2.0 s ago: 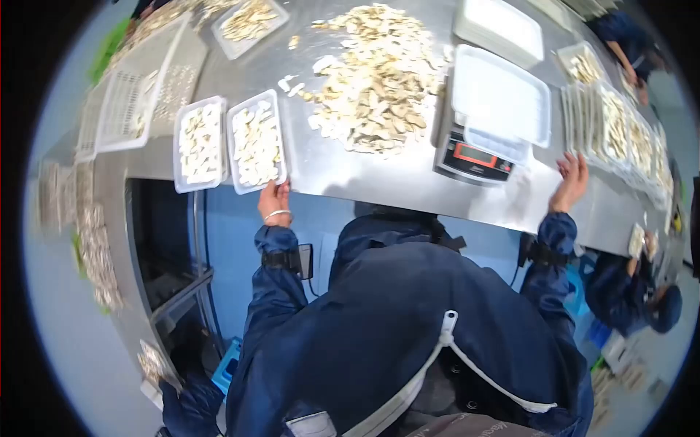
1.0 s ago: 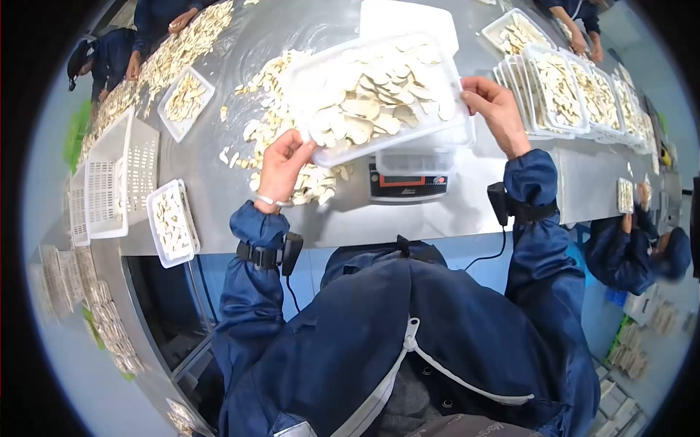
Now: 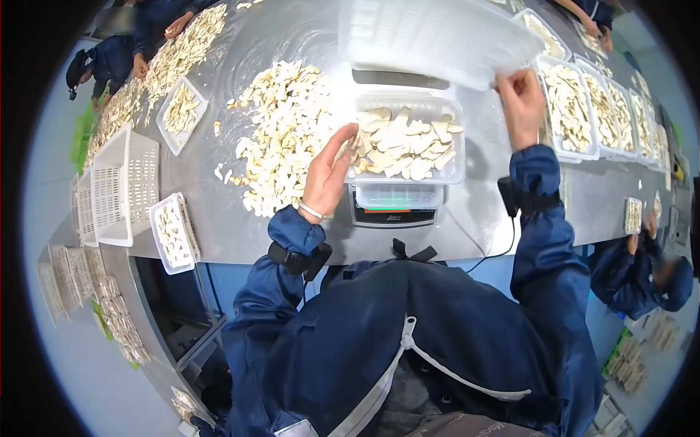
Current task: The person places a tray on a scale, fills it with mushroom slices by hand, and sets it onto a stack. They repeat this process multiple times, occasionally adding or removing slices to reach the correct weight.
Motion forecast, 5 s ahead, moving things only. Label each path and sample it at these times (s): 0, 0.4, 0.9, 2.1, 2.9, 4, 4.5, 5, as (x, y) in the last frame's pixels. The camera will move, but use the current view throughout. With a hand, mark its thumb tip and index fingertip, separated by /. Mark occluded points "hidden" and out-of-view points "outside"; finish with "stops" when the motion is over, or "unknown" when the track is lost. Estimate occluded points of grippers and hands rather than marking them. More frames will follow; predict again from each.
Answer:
clear plastic tray: (437, 38) (404, 34) stops
clear plastic tray: (402, 139) (402, 139) (392, 135) (381, 147) stops
clear plastic tray: (399, 169) (399, 169) (399, 169) (404, 128) (395, 139) stops
batch of mushroom slices: (402, 143) (402, 143) (395, 133) (370, 156) stops
mushroom slice: hidden hidden hidden hidden hidden hidden (246, 142) (228, 138)
left hand: (344, 158)/(350, 127) (333, 162)/(327, 151) (320, 157)/(323, 146) (323, 170)/(317, 160) (250, 198)/(225, 158) (251, 153)/(254, 138) (234, 142)/(243, 140) (217, 144)/(225, 140)
right hand: (498, 76)/(506, 83) (467, 44)/(467, 47) (500, 155)/(497, 146) (435, 86)/(424, 75) (299, 204)/(294, 165) (286, 167)/(284, 153) (291, 178)/(287, 167) (291, 171)/(287, 162)

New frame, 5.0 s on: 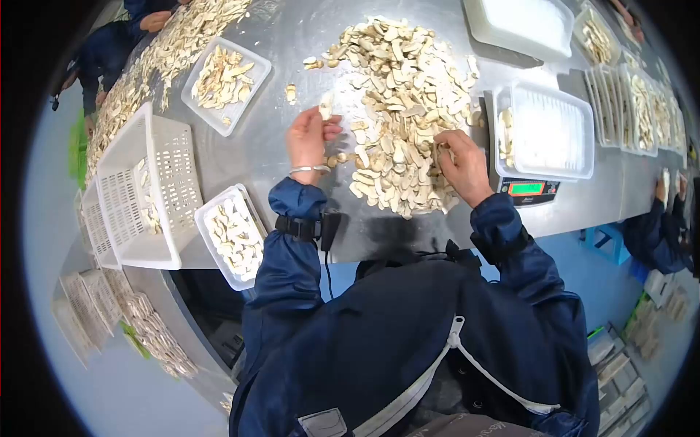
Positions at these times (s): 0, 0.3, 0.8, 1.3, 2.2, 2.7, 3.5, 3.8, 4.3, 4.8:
handful of mushroom slices: hidden hidden hidden hidden hidden (406, 180) (389, 165) (496, 135) (555, 144) (555, 144)
handful of mushroom slices: hidden hidden hidden hidden hidden hidden hidden hidden (440, 180) (426, 186)
left hand: (319, 113)/(326, 108) (327, 114)/(317, 100) (347, 120)/(351, 120) (334, 134)/(339, 133) (333, 135)/(324, 121) (373, 187)/(368, 133) (399, 170)/(396, 135) (510, 161)/(510, 109) (407, 174)/(395, 158) (408, 197)/(412, 166)
right hand: (446, 153)/(441, 141) (450, 154)/(444, 143) (454, 160)/(449, 147) (445, 158)/(439, 149) (455, 169)/(448, 151) (457, 198)/(460, 155) (412, 170)/(398, 143) (520, 164)/(520, 127) (518, 221)/(513, 206) (452, 216)/(451, 186)

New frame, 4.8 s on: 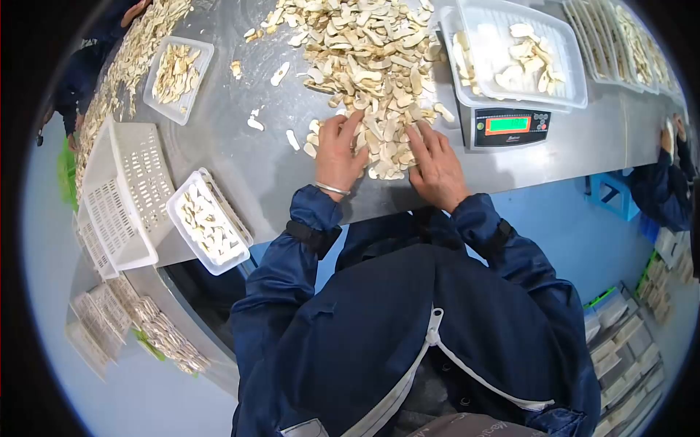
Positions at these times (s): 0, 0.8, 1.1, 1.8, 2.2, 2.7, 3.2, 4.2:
handful of mushroom slices: (385, 133) (425, 60) (520, 51) stops
handful of mushroom slices: hidden hidden hidden (359, 152) (354, 151) (338, 134) (326, 141) (320, 138)
left hand: (364, 148)/(361, 112) (419, 73)/(421, 24) (496, 43)/(522, 22) (351, 189)/(328, 155) (343, 164)/(341, 143) (329, 155)/(316, 108) (306, 131)/(322, 118) (290, 127)/(312, 118)
right hand: (420, 164)/(409, 127) (467, 94)/(468, 34) (570, 78)/(572, 32) (417, 190)/(412, 155) (382, 169)/(369, 139) (365, 167)/(353, 125) (332, 144)/(316, 124) (365, 73)/(363, 58)

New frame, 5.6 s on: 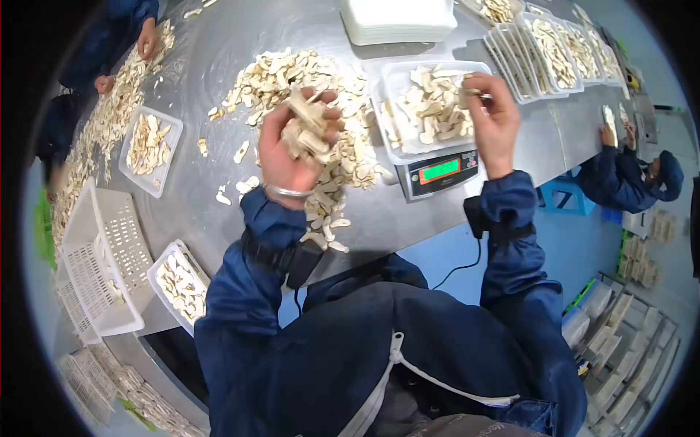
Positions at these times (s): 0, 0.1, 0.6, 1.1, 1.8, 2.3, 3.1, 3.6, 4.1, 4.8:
handful of mushroom slices: (307, 128) (350, 99) (430, 107) (440, 103) (440, 103) (440, 103) (440, 103) (440, 103) hidden hidden
handful of mushroom slices: hidden hidden hidden hidden hidden (259, 137) (281, 157) (272, 161) (449, 88) (451, 105)
left hand: (283, 105)/(310, 89) (333, 72)/(364, 61) (437, 71)/(450, 77) (229, 132)/(213, 119) (228, 146)/(207, 128) (258, 152)/(248, 119) (283, 172)/(273, 135) (274, 174)/(265, 138) (443, 96)/(445, 58) (311, 176)/(302, 148)
right hand: (469, 94)/(467, 84) (500, 95)/(500, 86) (522, 113)/(517, 99) (348, 158)/(338, 120) (256, 76)/(266, 49) (265, 124)/(256, 117) (302, 163)/(285, 136) (295, 166)/(280, 139) (477, 100)/(475, 72) (534, 158)/(529, 146)

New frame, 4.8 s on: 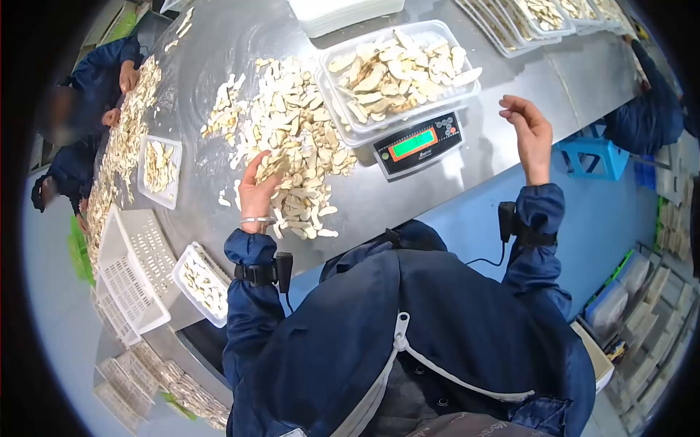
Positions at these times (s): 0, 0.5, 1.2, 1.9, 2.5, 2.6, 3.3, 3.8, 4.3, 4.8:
mushroom slice: hidden hidden hidden hidden (321, 66) (301, 95) (273, 197) hidden hidden hidden
mushroom slice: hidden hidden hidden hidden (438, 34) (410, 51) (259, 192) hidden hidden hidden
left hand: (279, 173)/(268, 149) (263, 181)/(258, 172) (290, 142)/(281, 123) (376, 83)/(371, 57) (304, 80)/(303, 70) (283, 108)/(283, 96) (250, 192)/(263, 178) (341, 105)/(338, 89) (356, 73)/(352, 67) (328, 141)/(336, 139)
right hand: (514, 113)/(506, 100) (511, 122)/(503, 110) (476, 68)/(477, 62) (403, 75)/(389, 51) (440, 41)/(432, 30) (418, 63)/(407, 49) (284, 201)/(261, 194) (421, 83)/(398, 68) (419, 70)/(412, 62) (419, 65)/(408, 55)

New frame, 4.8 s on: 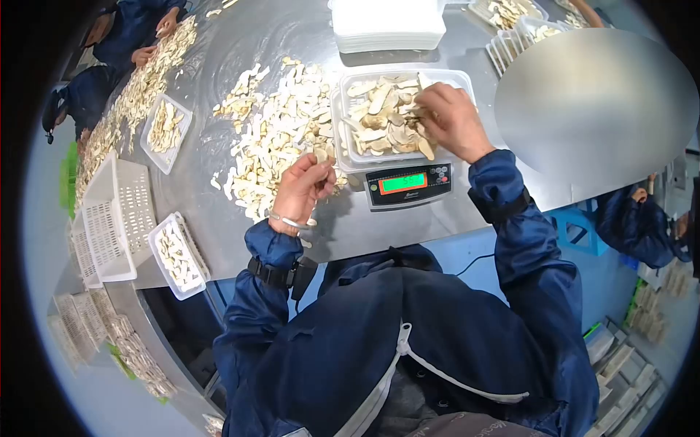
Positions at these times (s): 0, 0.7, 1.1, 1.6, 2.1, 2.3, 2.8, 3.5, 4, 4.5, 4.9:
small bunch of mushroom slices: hidden hidden hidden hidden hidden hidden hidden (413, 126) (360, 152) (252, 187) hidden
left hand: (324, 163)/(332, 163) (255, 180)/(251, 165) (273, 169)/(276, 159) (279, 173)/(283, 163) (290, 178)/(290, 170) (310, 168)/(308, 160) (332, 152)/(330, 142) (392, 120)/(398, 109) (333, 112)/(371, 116) (240, 174)/(250, 171) (286, 166)/(291, 159)
right hand: (429, 113)/(422, 102) (399, 176)/(390, 160) (435, 194)/(431, 181) (452, 190)/(450, 179) (509, 149)/(508, 136) (462, 135)/(460, 111) (445, 129)/(443, 113) (431, 129)/(434, 124) (380, 147)/(370, 133) (492, 133)/(492, 130) (436, 154)/(445, 145)

